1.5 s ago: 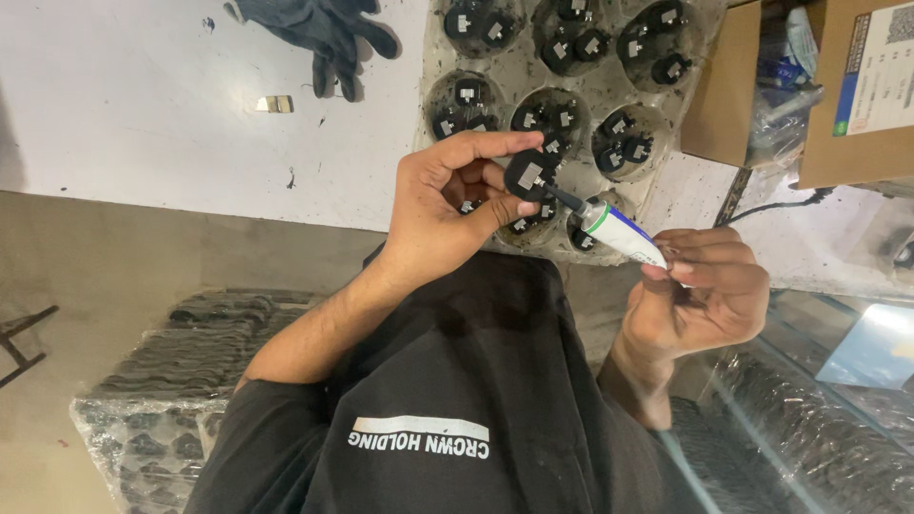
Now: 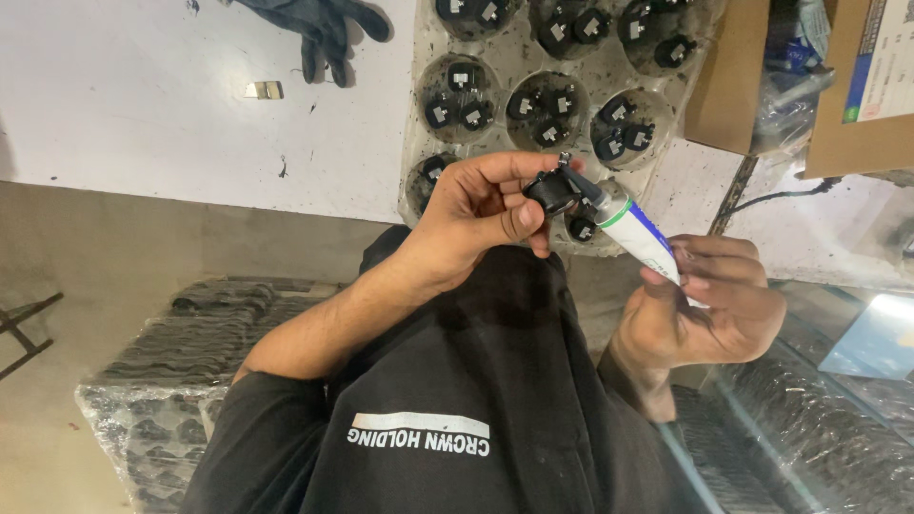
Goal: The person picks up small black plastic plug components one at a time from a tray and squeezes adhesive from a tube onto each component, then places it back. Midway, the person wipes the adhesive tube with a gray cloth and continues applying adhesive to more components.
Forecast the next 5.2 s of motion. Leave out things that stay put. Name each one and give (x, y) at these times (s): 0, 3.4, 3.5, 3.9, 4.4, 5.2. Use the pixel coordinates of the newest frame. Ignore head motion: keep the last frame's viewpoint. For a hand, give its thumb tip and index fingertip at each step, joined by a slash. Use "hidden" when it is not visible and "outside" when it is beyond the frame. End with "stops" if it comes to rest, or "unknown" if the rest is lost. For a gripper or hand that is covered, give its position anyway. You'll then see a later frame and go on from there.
white adhesive tube: (633, 233) (780, 209) (760, 203) (658, 189) (519, 162) (428, 131)
gray cloth glove: (317, 21) (317, 21) (317, 21) (308, 2) (314, 15) (356, 120)
right hand: (650, 251)/(707, 282) (800, 228)/(839, 238) (782, 221)/(822, 230) (686, 208)/(726, 210) (553, 165)/(583, 149) (459, 125)/(469, 116)

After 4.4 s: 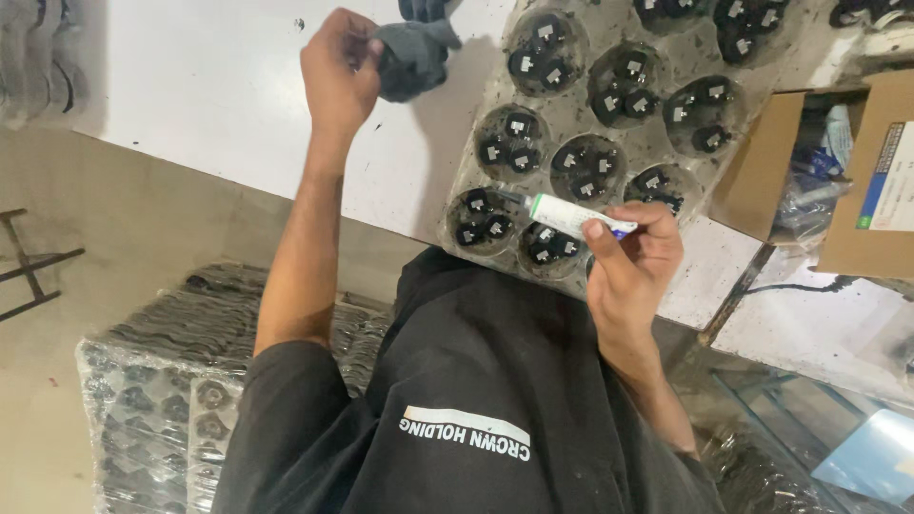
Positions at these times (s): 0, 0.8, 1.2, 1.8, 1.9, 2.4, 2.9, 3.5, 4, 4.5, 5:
white adhesive tube: (564, 216) (488, 172) (477, 177) (472, 191) (477, 192) (482, 214) (488, 218) (487, 229) (495, 230) (502, 233) (503, 242)
gray cloth glove: (408, 60) (391, 164) (378, 175) (380, 164) (388, 163) (421, 171) (429, 178) (433, 191) (444, 198) (451, 201) (459, 207)
left hand: (369, 49)/(372, 38) (439, 169)/(440, 139) (429, 160)/(428, 151) (420, 174)/(427, 160) (424, 169)/(430, 156) (445, 167)/(447, 154) (451, 174)/(455, 158) (451, 187)/(454, 177) (459, 197)/(464, 179) (461, 202)/(465, 187) (461, 206)/(469, 190)
right hand: (594, 225)/(623, 216) (513, 174)/(523, 167) (498, 181)/(505, 175) (491, 195)/(482, 183) (492, 197)/(486, 180) (464, 257)/(472, 245) (478, 243)/(477, 253) (500, 240)/(473, 250) (508, 264)/(482, 254) (512, 273)/(487, 269) (498, 279)/(496, 267)

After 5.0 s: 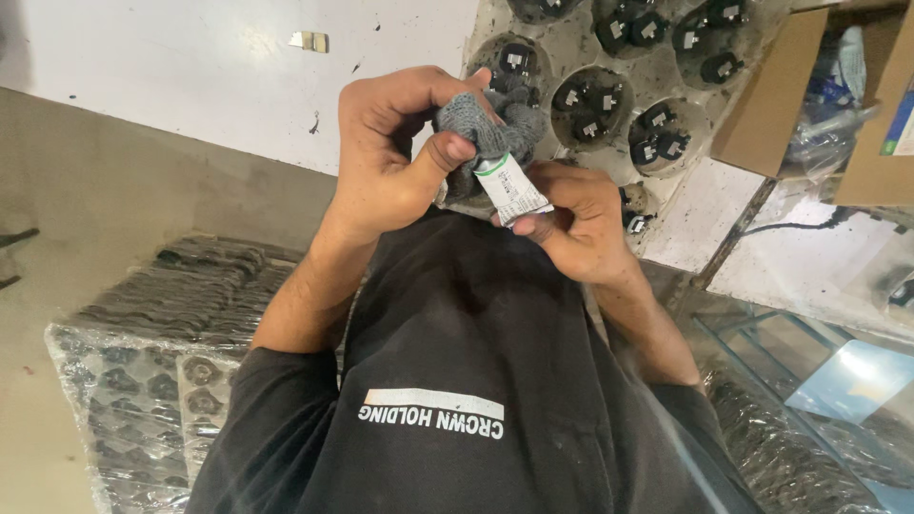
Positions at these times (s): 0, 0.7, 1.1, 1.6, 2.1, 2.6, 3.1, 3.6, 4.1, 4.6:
white adhesive tube: (510, 187) (504, 183) (506, 195) (502, 177) (529, 155) outside outside outside outside hidden
gray cloth glove: (486, 131) (486, 124) (487, 139) (479, 126) (491, 111) outside outside outside outside hidden
left hand: (477, 139)/(480, 123) (466, 106)/(487, 101) (462, 123)/(486, 120) (477, 136)/(478, 116) (490, 114)/(482, 102) outside outside outside (707, 306)/(727, 292) (710, 397)/(726, 392)
right hand: (511, 226)/(506, 214) (514, 244)/(511, 238) (514, 267)/(520, 238) (541, 219)/(532, 161) (534, 172)/(569, 157) (565, 178)/(570, 163) (559, 206)/(574, 198) (615, 283)/(626, 281) (680, 419)/(687, 415) outside

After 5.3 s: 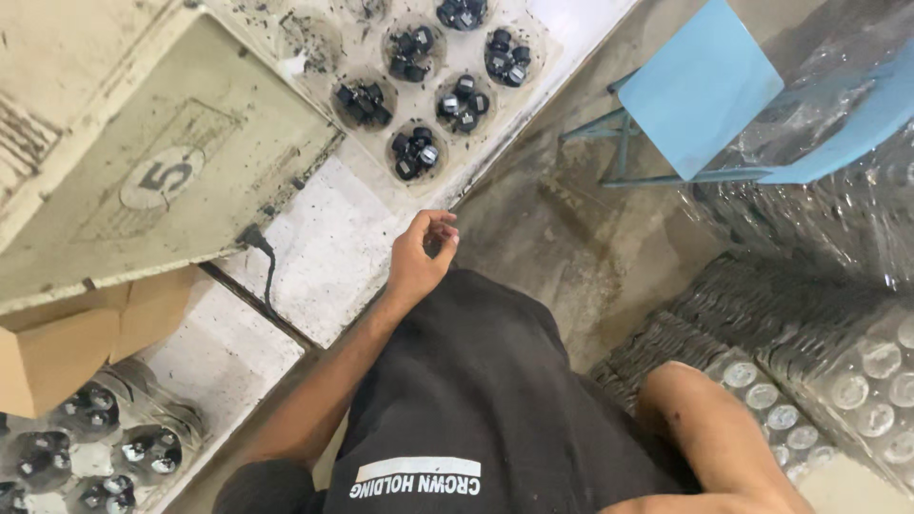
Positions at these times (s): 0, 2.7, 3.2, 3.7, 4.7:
white adhesive tube: hidden hidden hidden (115, 409) (495, 187)

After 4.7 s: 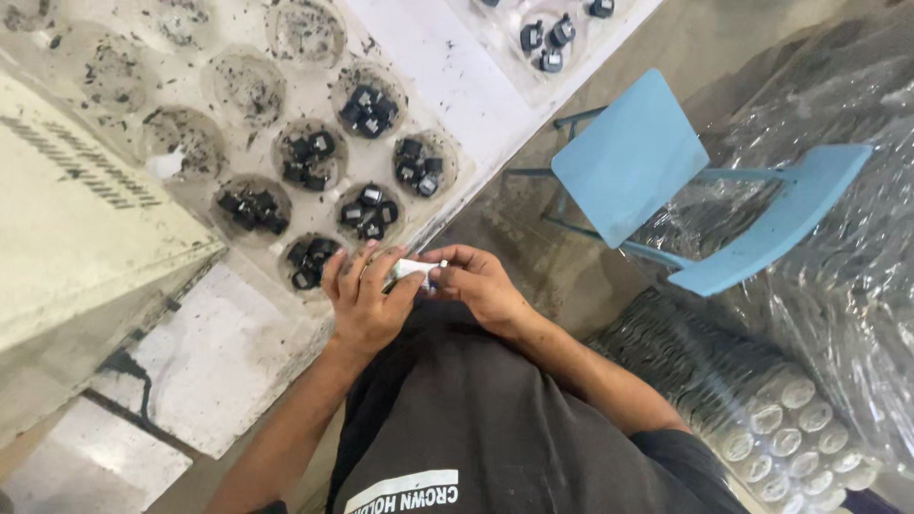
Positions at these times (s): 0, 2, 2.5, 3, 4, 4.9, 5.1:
white adhesive tube: (413, 271) outside outside outside outside outside outside
left hand: (410, 269)/(416, 270) outside outside outside outside outside (663, 2)/outside
right hand: (439, 268)/(428, 257) outside outside outside outside outside outside

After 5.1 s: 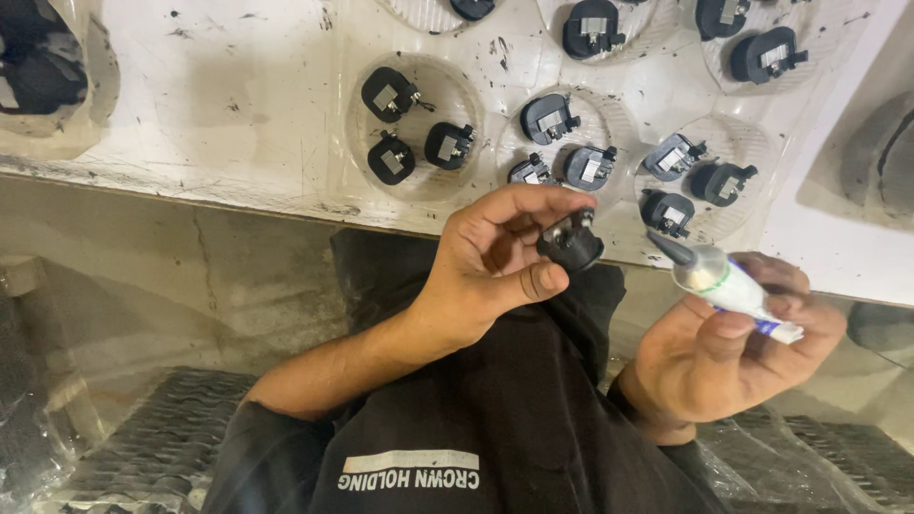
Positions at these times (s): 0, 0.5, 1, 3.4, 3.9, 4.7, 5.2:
white adhesive tube: (725, 284) (690, 318) (685, 317) (716, 269) (723, 334) (696, 343) (691, 334)
black plastic plug component: (573, 243) (581, 260) (580, 259) hidden hidden hidden hidden
black plastic plug component: hidden hidden hidden outside (585, 237) (590, 257) (583, 242)
left hand: (560, 277)/(569, 210) (563, 291)/(585, 231) (556, 282)/(588, 226) (628, 78)/outside (590, 260)/(597, 189) (577, 290)/(596, 218) (574, 278)/(586, 204)
right hand: (728, 319)/(779, 305) (695, 347)/(756, 355) (685, 336)/(730, 349) (715, 292)/(758, 282) (722, 368)/(794, 366) (683, 353)/(737, 382) (687, 350)/(733, 375)

